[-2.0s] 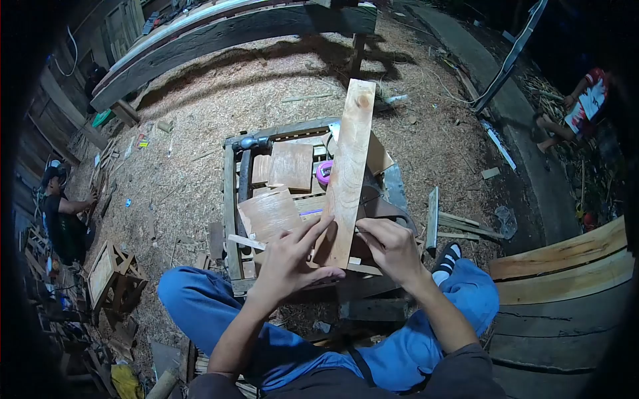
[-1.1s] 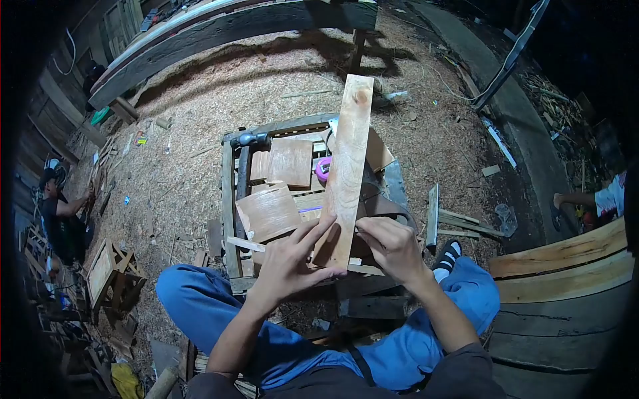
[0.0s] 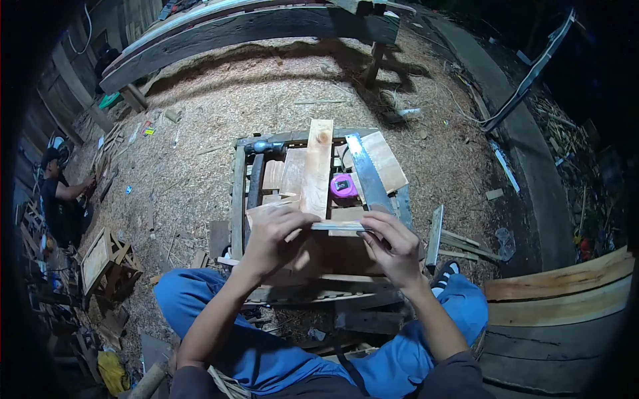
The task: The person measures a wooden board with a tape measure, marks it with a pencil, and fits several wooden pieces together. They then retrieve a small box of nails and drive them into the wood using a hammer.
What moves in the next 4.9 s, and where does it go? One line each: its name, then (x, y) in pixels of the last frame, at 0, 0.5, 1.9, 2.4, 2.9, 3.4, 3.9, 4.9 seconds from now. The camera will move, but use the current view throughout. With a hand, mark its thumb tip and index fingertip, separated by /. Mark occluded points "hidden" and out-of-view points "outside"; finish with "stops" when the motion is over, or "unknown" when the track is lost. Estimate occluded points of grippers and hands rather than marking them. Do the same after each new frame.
short wooden board: (337, 227) (299, 199) (334, 232) (340, 251) (361, 253) (368, 255) (348, 256) (362, 260)
pink and blue tape measure: (343, 186) (339, 183) (349, 248) (359, 244) (401, 235) (410, 236) (397, 237) (415, 249)
left hand: (309, 238)/(316, 223) (280, 219)/(284, 210) (328, 260)/(337, 242) (323, 257)/(338, 239) (327, 247)/(338, 225) (322, 249)/(343, 239) (310, 249)/(318, 239) (327, 260)/(329, 241)
right hand: (365, 235)/(366, 218) (339, 202)/(335, 176) (343, 259)/(346, 238) (357, 254)/(352, 238) (395, 246)/(392, 232) (410, 247)/(395, 236) (383, 249)/(383, 236) (398, 257)/(400, 250)

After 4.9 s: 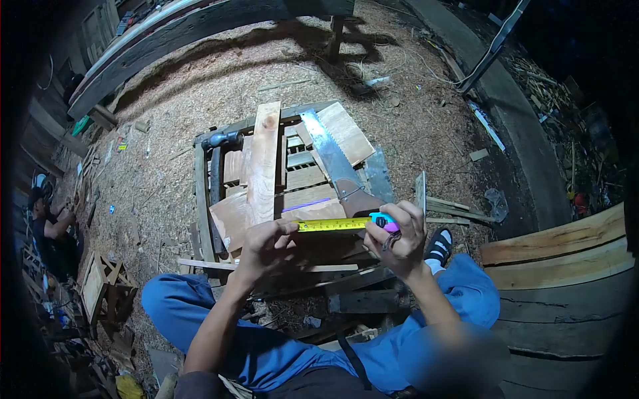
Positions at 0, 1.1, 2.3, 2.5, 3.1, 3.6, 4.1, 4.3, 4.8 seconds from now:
right hand: (370, 234)/(369, 226) (373, 236)/(370, 229) (366, 241)/(365, 237) (366, 241)/(365, 237) (367, 242)/(363, 236) (366, 238)/(354, 233) (361, 239)/(349, 234) (360, 240)/(347, 235) (353, 242)/(339, 236)

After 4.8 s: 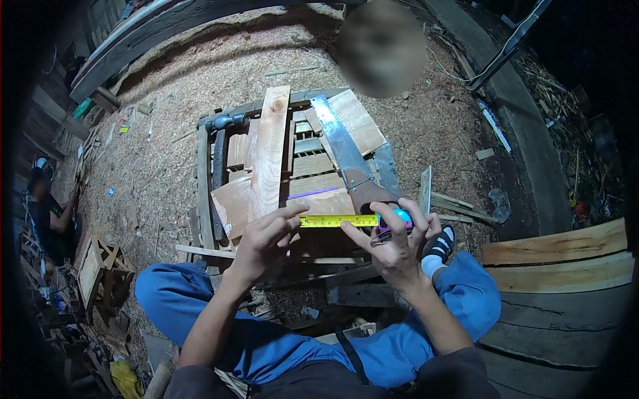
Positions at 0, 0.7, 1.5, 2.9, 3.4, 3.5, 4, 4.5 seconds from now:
left hand: (296, 230)/(291, 223) (300, 239)/(314, 225) (295, 245)/(321, 226) (294, 234)/(297, 226) (296, 236)/(295, 225) stops

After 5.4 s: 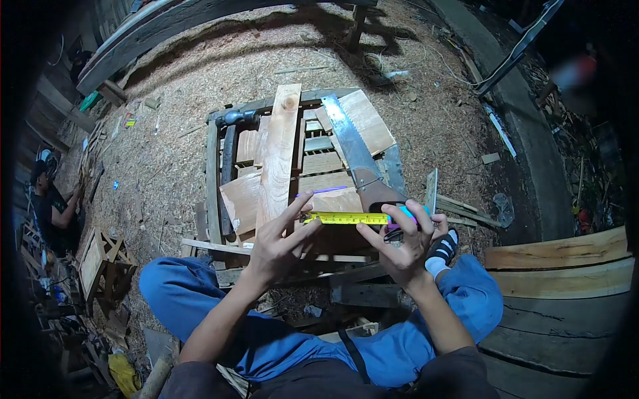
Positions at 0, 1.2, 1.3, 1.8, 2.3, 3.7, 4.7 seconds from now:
short wooden board: (341, 234) (345, 234) (345, 234) (348, 233) (348, 231) (351, 231) (343, 212)
pink and blue tape measure: (404, 218) (405, 218) (406, 219) (405, 219) (401, 217) (400, 215) (406, 195)
left hand: (311, 235)/(318, 221) (314, 239)/(337, 222) (317, 238)/(339, 220) (318, 238)/(341, 221) (313, 235)/(340, 221) (315, 229)/(347, 220) (315, 233)/(344, 210)
right hand: (374, 235)/(361, 231) (374, 236)/(361, 232) (374, 234)/(362, 230) (376, 233)/(367, 228) (383, 231)/(372, 223) (384, 232)/(375, 221) (389, 199)/(388, 188)

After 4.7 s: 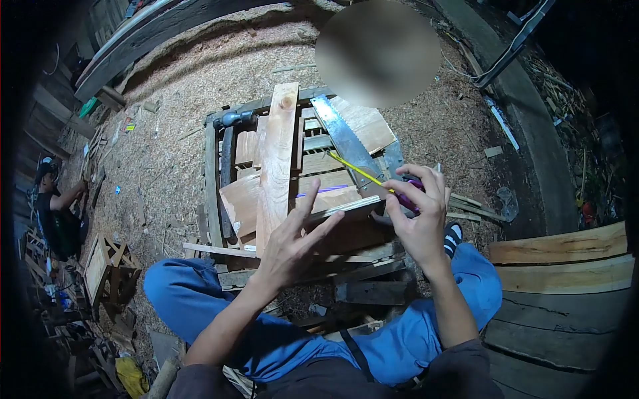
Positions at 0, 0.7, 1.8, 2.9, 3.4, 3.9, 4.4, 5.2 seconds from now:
short wooden board: (343, 212) (282, 177) (255, 186) (371, 221) (368, 219) (369, 216) (367, 208) (372, 226)
pink and blue tape measure: (407, 194) (380, 202) (337, 236) hidden hidden hidden hidden hidden
purple striped pencil: (324, 190) (324, 190) (304, 193) (422, 244) (410, 248) (412, 242) (402, 252) (423, 228)
left hand: (316, 234)/(344, 210) (247, 206)/(262, 173) (240, 218)/(252, 201) (346, 244)/(367, 217) (340, 239)/(364, 220) (345, 242)/(363, 217) (343, 237)/(357, 211) (346, 243)/(363, 226)
right hand: (389, 198)/(389, 187) (368, 211)/(372, 185) (315, 192)/(313, 181) (390, 238)/(395, 227) (378, 232)/(378, 220) (370, 229)/(375, 220) (359, 240)/(366, 237) (381, 226)/(386, 224)

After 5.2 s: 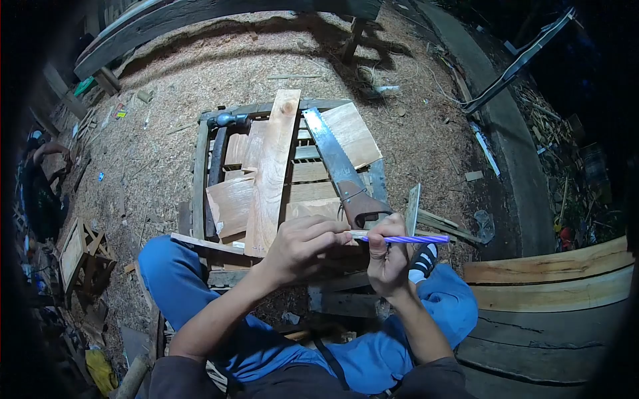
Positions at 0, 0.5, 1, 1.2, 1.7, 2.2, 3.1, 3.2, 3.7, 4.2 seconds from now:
right hand: (365, 236)/(369, 234) (363, 233)/(368, 233) (371, 227)/(372, 231) (371, 228)/(372, 234) (371, 224)/(373, 228) (367, 235)/(370, 235) (369, 229)/(372, 229) (369, 231)/(371, 230) (373, 226)/(373, 231) (375, 240)/(375, 240)

